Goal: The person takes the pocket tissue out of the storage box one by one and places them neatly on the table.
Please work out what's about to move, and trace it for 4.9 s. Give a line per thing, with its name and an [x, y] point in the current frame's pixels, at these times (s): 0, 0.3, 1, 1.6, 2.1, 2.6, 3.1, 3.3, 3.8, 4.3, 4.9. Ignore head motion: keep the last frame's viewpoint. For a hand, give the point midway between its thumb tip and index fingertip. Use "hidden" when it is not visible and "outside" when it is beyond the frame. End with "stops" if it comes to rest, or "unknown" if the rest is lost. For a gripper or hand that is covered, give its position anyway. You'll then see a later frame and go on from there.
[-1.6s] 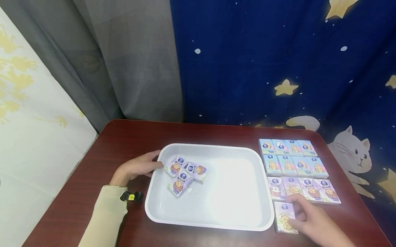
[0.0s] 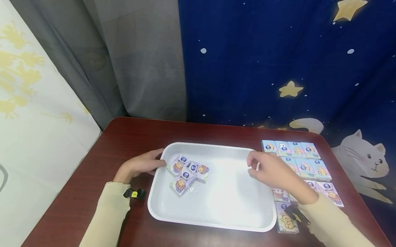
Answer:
purple pocket tissue pack: [183, 181] [183, 181] [182, 182] [181, 183] [182, 188] [194, 180] [210, 171] [217, 169] [238, 173] [259, 183] [285, 197]
right hand: [246, 170] [221, 165] [181, 176] [176, 179] [176, 184] [189, 178] [206, 170] [213, 168] [232, 170] [254, 177] [282, 187]

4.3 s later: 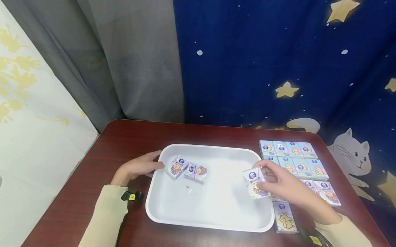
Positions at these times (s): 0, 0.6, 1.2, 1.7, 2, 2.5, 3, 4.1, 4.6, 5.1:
purple pocket tissue pack: [256, 183] [283, 197] [304, 216] stops
right hand: [251, 177] [280, 187] [300, 208] unknown

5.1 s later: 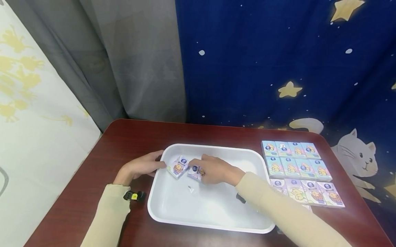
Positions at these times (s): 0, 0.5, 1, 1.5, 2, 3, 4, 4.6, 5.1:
purple pocket tissue pack: [199, 172] [205, 174] [208, 176] [214, 179] [230, 171] [275, 178] [321, 211] [331, 220] [328, 220]
right hand: [192, 173] [199, 175] [203, 176] [208, 177] [221, 168] [270, 171] [315, 202] [328, 214] unknown

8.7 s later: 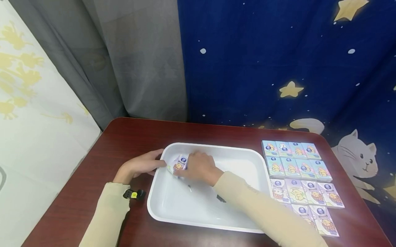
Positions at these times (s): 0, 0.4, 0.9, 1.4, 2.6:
purple pocket tissue pack: [179, 165] [178, 166] [180, 171] [182, 171] [224, 171]
right hand: [179, 169] [178, 168] [181, 169] [179, 168] [221, 166]

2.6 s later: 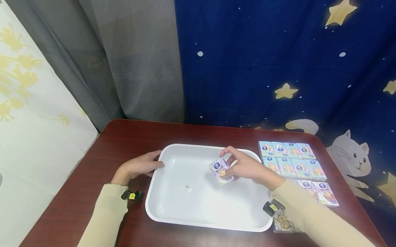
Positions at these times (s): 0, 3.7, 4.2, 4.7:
purple pocket tissue pack: [222, 171] hidden hidden [337, 219]

